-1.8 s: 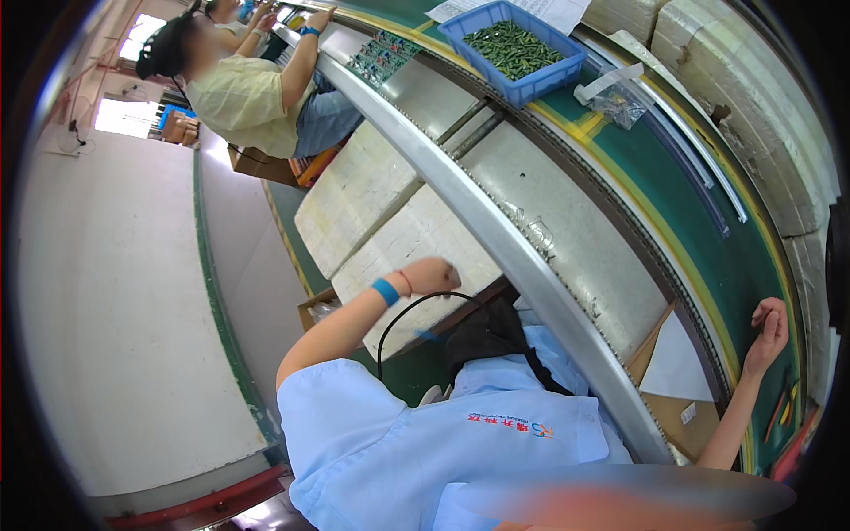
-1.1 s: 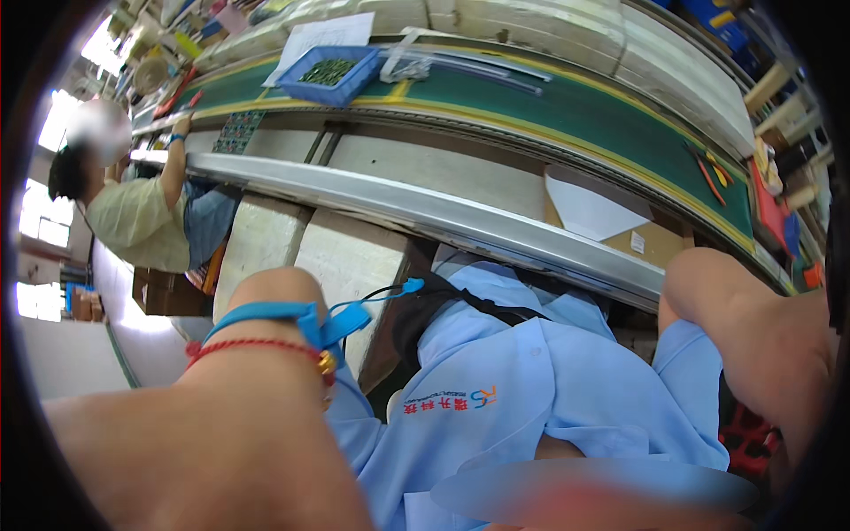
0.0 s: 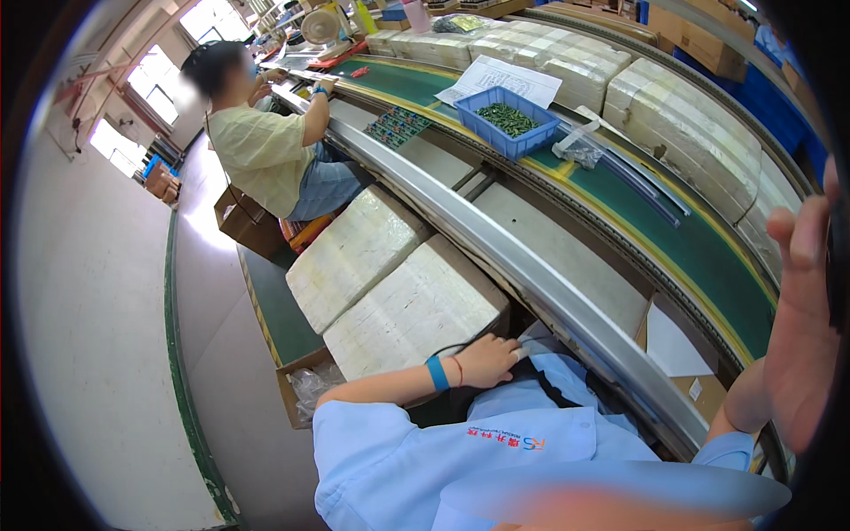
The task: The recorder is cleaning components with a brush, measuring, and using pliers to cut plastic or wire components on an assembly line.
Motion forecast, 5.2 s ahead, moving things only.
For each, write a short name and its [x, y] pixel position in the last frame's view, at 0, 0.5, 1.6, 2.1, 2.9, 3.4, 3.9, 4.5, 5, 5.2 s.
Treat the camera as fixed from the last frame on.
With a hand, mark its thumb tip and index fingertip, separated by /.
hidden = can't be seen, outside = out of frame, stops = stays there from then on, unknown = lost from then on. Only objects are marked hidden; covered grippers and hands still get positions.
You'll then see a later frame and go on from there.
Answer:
clear plastic bag of parts: [578, 146] [578, 146] [578, 146] [578, 146] [578, 146] [661, 179] [763, 313] [764, 329] [769, 331] [781, 334]
left hand: [508, 374]/[525, 352] [536, 385]/[536, 383] outside/[498, 469] outside [340, 442]/[362, 408] [479, 174]/[467, 138] [516, 161]/[510, 141] [610, 185]/[616, 153] [640, 188]/[643, 167] [639, 186]/[639, 165]

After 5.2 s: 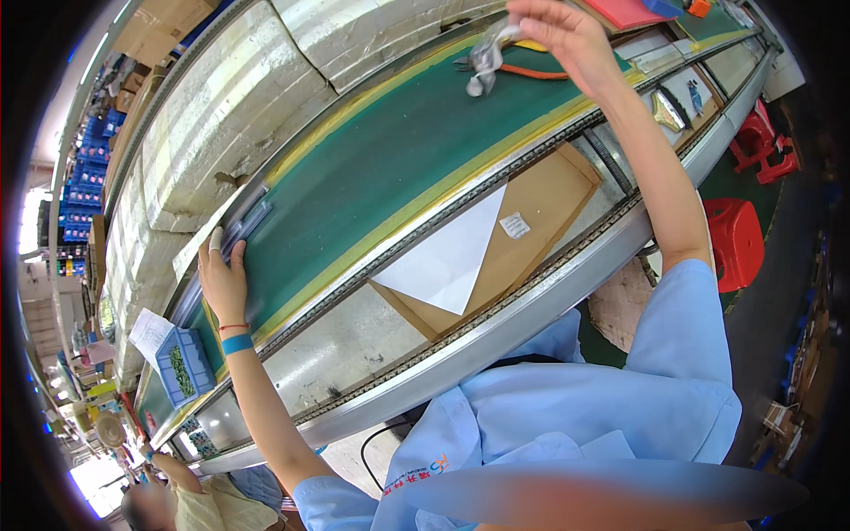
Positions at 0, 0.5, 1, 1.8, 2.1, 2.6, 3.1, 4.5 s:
clear plastic bag of parts: [486, 60] [564, 48] [594, 55] stops
long clear plastic tubes: [228, 246] [233, 249] [220, 258] stops
folded white paper: [449, 262] [449, 262] [457, 249] [404, 277] [410, 268] [431, 280] [418, 295] [415, 296]
paintbrush with red-tipped handle: [667, 110] [667, 110] [667, 110] [689, 105] [635, 117] [266, 275] [276, 262] [682, 169]
left hand: [238, 241]/[218, 230] [265, 239]/[251, 222] [457, 312]/[445, 247] [374, 320]/[369, 311] [383, 310]/[378, 293] [391, 336]/[383, 313] [373, 348]/[369, 315] [239, 249]/[221, 239]
right hand: [537, 13]/[516, 9] [585, 29]/[584, 28] [675, 117]/[675, 105] [695, 85]/[698, 79] unknown

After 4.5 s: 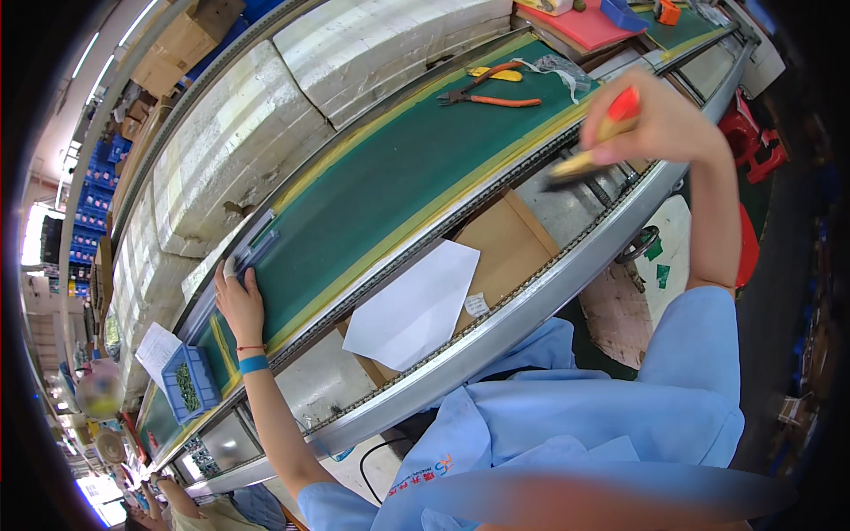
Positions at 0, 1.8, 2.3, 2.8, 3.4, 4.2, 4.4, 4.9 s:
clear plastic bag of parts: [563, 73] [563, 73] [563, 73] [563, 73] [563, 73] [149, 226] [147, 252] [435, 54]
long clear plastic tubes: [228, 276] [255, 256] stops
paintbrush with red-tipped handle: [594, 149] [296, 122] [223, 22] [202, 17] [230, 52] [190, 160] [140, 204] [317, 81]
orange-handled pliers: [483, 92] hidden [122, 47] [140, 28] hidden hidden [271, 181] [271, 181]
left hand: [249, 266]/[233, 256] outside unknown
right hand: [597, 160]/[591, 144] [479, 43]/[471, 34] [126, 19]/[126, 26] [121, 23]/[123, 24] [151, 52]/[143, 37] [154, 213]/[153, 209] [132, 228]/[132, 223] [401, 29]/[391, 21]

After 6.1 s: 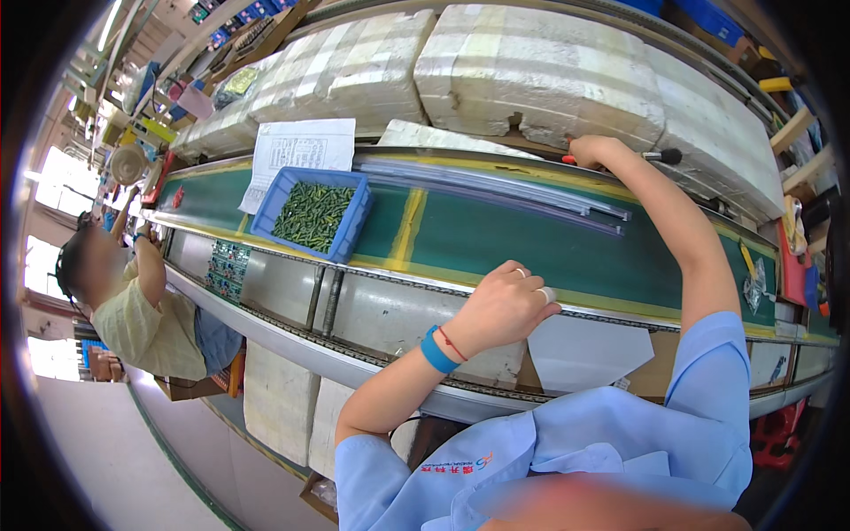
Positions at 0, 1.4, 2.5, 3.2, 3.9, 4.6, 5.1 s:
blue bin of green components: [311, 214] [311, 214] [311, 214] [311, 214] [314, 218] [661, 244] [720, 218]
paintbrush with red-tipped handle: [635, 157] [696, 48] [791, 368] [766, 368] stops
orange-handled pliers: [571, 143] outside hidden hidden [666, 19] [666, 19] hidden
left hand: [556, 309]/[537, 306] [546, 299]/[537, 295] [525, 289]/[522, 278] [432, 301]/[430, 280] [318, 255]/[318, 255] [564, 343]/[605, 330] [601, 379]/[611, 238]
right hand: [579, 165]/[576, 162] outside [798, 363]/[796, 367] [787, 330]/[791, 321] [705, 237]/[704, 220] [694, 253]/[685, 222] [746, 235]/[743, 225]

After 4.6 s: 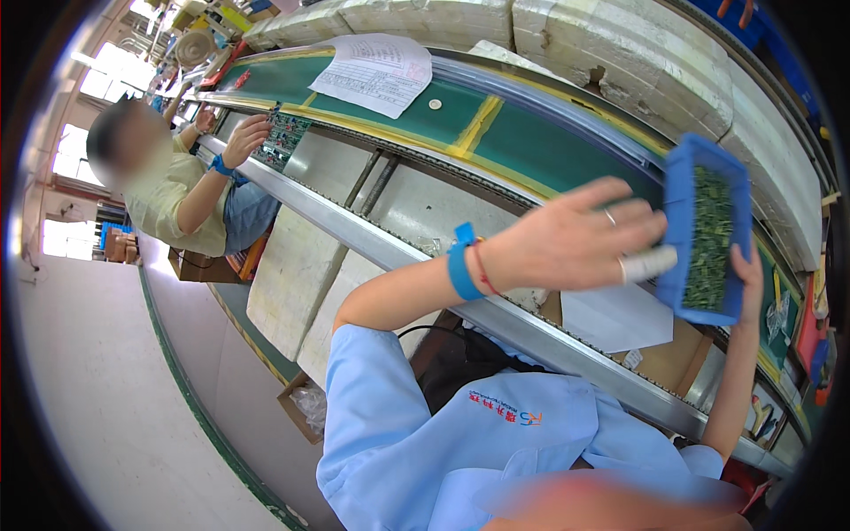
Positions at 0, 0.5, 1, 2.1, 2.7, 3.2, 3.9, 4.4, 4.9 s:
blue bin of green components: [708, 232] [764, 243] [765, 252] stops
left hand: [610, 261]/[653, 256] [640, 304]/[673, 169] [645, 314]/[673, 201] [304, 317]/[301, 313] [258, 354]/[247, 351] [198, 186]/[225, 44] [273, 278]/[305, 258] [409, 323]/[404, 299] [291, 298]/[293, 276]
right hand: [737, 246]/[734, 219] [783, 266]/[783, 259] [664, 258]/[669, 254] [585, 271]/[578, 251] [548, 276]/[539, 264] [364, 374]/[311, 301] [416, 346]/[400, 344] [389, 475]/[383, 469] [511, 380]/[492, 363]

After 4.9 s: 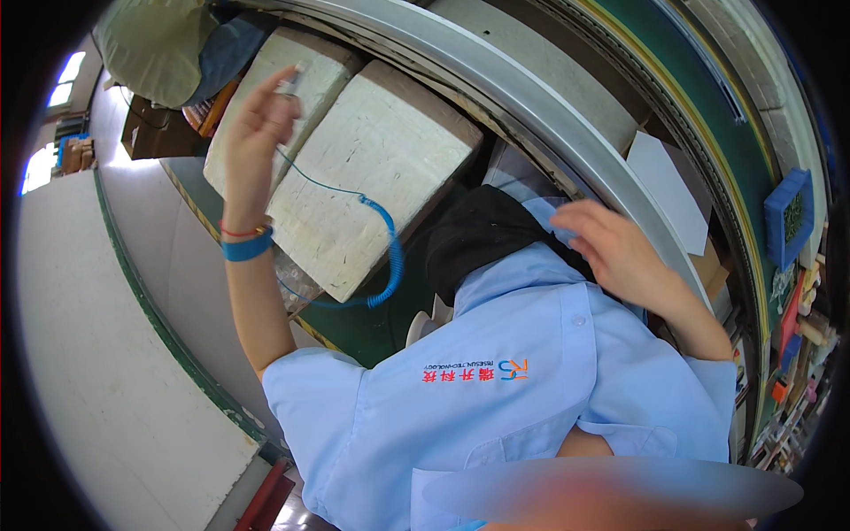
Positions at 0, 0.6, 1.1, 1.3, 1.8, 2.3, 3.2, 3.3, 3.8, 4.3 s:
printed paper sheet: outside outside outside outside outside outside outside outside outside [730, 56]
left hand: [284, 98]/[294, 72] [520, 182]/[526, 190] [528, 197]/[531, 199] [523, 200]/[526, 196] [545, 182]/[531, 189] unknown
right hand: [574, 249]/[558, 221] [563, 238]/[565, 214] [564, 235]/[571, 207] [564, 236]/[573, 208] [569, 272]/[570, 257] [654, 212]/[648, 196] outside outside [739, 26]/[728, 20] [789, 157]/[779, 141]

